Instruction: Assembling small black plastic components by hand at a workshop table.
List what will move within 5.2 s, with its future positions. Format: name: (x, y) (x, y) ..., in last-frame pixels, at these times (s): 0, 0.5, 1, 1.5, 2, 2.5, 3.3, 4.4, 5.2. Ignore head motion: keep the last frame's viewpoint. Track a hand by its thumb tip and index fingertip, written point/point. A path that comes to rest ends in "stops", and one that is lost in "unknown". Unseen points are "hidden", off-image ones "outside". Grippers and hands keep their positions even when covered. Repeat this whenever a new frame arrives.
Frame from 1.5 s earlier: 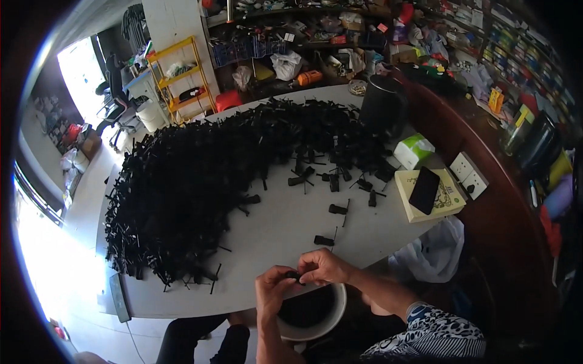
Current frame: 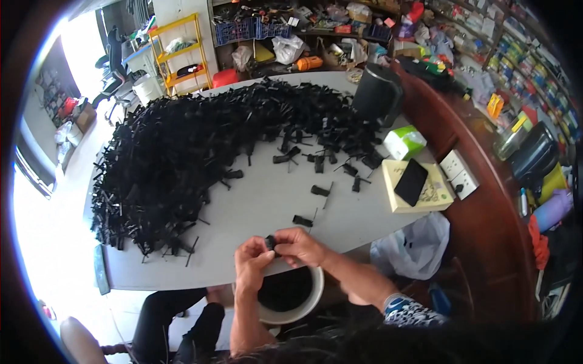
black plastic part with sprue: (271, 242) (264, 260) (273, 264) hidden hidden hidden hidden hidden hidden
black plastic part with sprue: (302, 221) (302, 221) (302, 221) (302, 221) (277, 241) (259, 248) (256, 248) (264, 230) (270, 239)
left hand: (274, 254)/(266, 249) (265, 261)/(260, 264) (268, 261)/(265, 267) (273, 249)/(281, 226) (275, 252)/(275, 239) (248, 249)/(248, 246) (254, 257)/(252, 250) (256, 246)/(253, 233) (257, 248)/(258, 250)
right hand: (275, 247)/(273, 251) (266, 263)/(270, 257) (269, 269)/(274, 261) (275, 304)/(274, 301) (307, 206)/(310, 194) (260, 243)/(261, 239) (255, 255)/(262, 249) (263, 240)/(265, 237) (259, 254)/(256, 243)

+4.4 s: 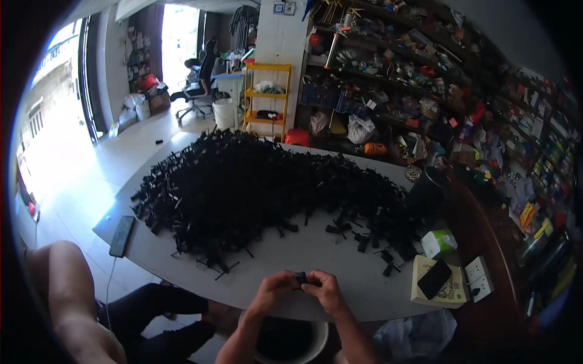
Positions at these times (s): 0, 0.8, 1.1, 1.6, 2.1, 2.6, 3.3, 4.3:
black plastic part with sprue: (301, 278) (299, 287) (308, 289) hidden hidden hidden hidden hidden
black plastic part with sprue: (332, 229) (332, 229) (332, 229) (332, 229) (332, 229) (332, 229) (314, 259) (290, 285)
left hand: (292, 287)/(294, 276) (294, 288)/(294, 290) (299, 286)/(295, 287) (299, 290)/(296, 294) (283, 277)/(282, 274) (282, 282)/(280, 278) (284, 280)/(282, 277) (289, 289)/(292, 282)
right hand: (302, 283)/(305, 282) (294, 293)/(296, 283) (298, 291)/(304, 286) (300, 297)/(304, 295) (285, 337)/(287, 336) (287, 329)/(286, 327) (323, 262)/(319, 254) (296, 289)/(303, 289)

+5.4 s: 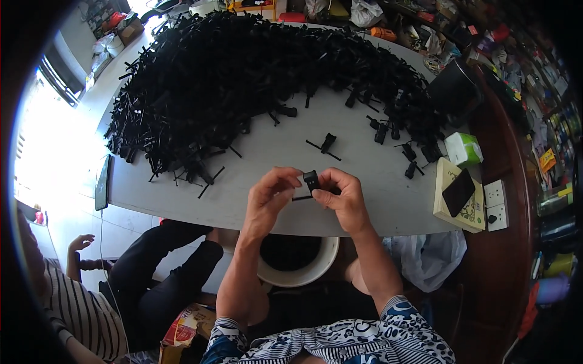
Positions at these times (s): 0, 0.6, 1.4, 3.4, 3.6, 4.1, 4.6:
black plastic part with sprue: (311, 180) (300, 188) (301, 208) hidden hidden hidden hidden
black plastic part with sprue: (328, 143) (328, 143) (328, 143) (307, 204) (310, 205) (306, 199) (309, 200)
left hand: (289, 189)/(293, 169) (304, 197)/(300, 188) (299, 198)/(296, 203) (304, 198)/(305, 191) (310, 207)/(310, 200) (308, 204)/(306, 197) (307, 201)/(302, 198)
right hand: (312, 192)/(317, 187) (308, 196)/(308, 196) (301, 211)/(307, 205) (316, 204)/(322, 200) (317, 205)/(321, 202) (313, 201)/(319, 198) (311, 187)/(314, 195)

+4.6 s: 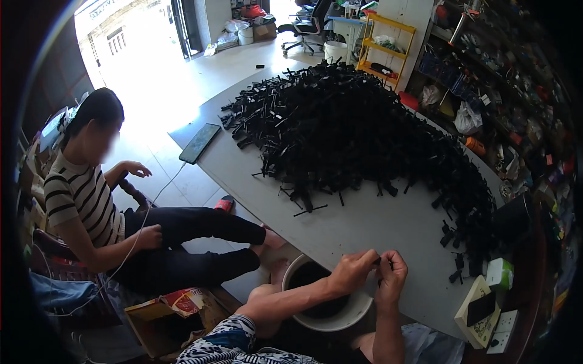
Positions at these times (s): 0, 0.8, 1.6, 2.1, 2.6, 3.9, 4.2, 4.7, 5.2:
black plastic part with sprue: (378, 262) (380, 257) (373, 264) (376, 260) (395, 255) (410, 266) (408, 257) (386, 242) (387, 250)
left hand: (373, 263)/(372, 259) (375, 265)/(375, 253) (366, 261)/(363, 262) (372, 253)/(367, 256) (390, 246)/(388, 248) (381, 265)/(386, 256) (386, 266)/(403, 248) (381, 245)/(385, 241) (382, 252)/(385, 242)
right hand: (384, 254)/(382, 261) (384, 257)/(382, 257) (364, 270)/(373, 265) (364, 264)/(374, 262) (387, 257)/(394, 257) (422, 250)/(421, 246) (426, 244)/(421, 238) (398, 257)/(419, 236) (389, 264)/(394, 260)

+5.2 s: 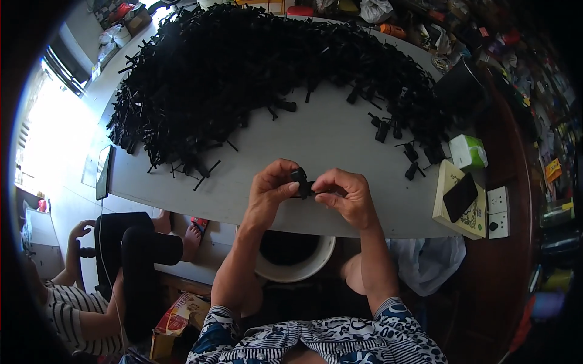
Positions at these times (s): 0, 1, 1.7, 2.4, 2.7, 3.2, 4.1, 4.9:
black plastic part with sprue: (301, 182) (306, 187) (309, 182) (302, 189) (298, 185) (309, 192) hidden hidden
left hand: (300, 184)/(298, 171) (304, 191)/(302, 186) (313, 196)/(307, 189) (299, 184)/(294, 195) (293, 176)/(291, 183) (298, 184)/(298, 176) (295, 221)/(301, 216) (295, 187)/(296, 182)
right hand: (314, 195)/(319, 187) (313, 175)/(312, 187) (319, 175)/(308, 188) (297, 198)/(306, 195) (297, 194)/(303, 182) (312, 201)/(318, 187) (337, 202)/(344, 188) (330, 169)/(330, 158)

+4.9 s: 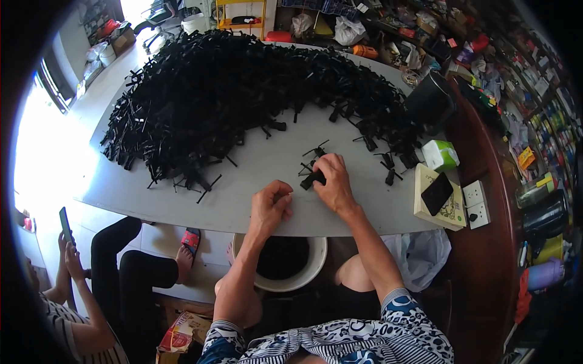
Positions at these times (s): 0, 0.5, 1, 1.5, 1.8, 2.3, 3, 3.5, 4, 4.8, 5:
black plastic part with sprue: (308, 181) (308, 181) (285, 181) (299, 200) (296, 199) (295, 202) (328, 236) (339, 321) (331, 346) (326, 346) (324, 343)
black plastic part with sprue: hidden (333, 172) (337, 181) (319, 192) (319, 193) (312, 196) hidden hidden (341, 345) hidden hidden
left hand: (288, 197)/(289, 193) (302, 201)/(302, 183) (283, 186)/(284, 177) (299, 204)/(297, 198) (299, 204)/(298, 200) (296, 205)/(292, 200) (332, 248)/(325, 241) (331, 320)/(329, 322) (329, 344)/(325, 346) (321, 338)/(319, 342) (321, 333)/(318, 341)
right hand: (318, 180)/(318, 170) (323, 178)/(330, 159) (321, 183)/(321, 176) (305, 198)/(309, 197) (300, 198)/(305, 197) (298, 190)/(301, 197) (334, 223)/(328, 223) (329, 324)/(338, 315) (324, 347)/(334, 344) (321, 347)/(328, 346) (322, 343)/(329, 343)

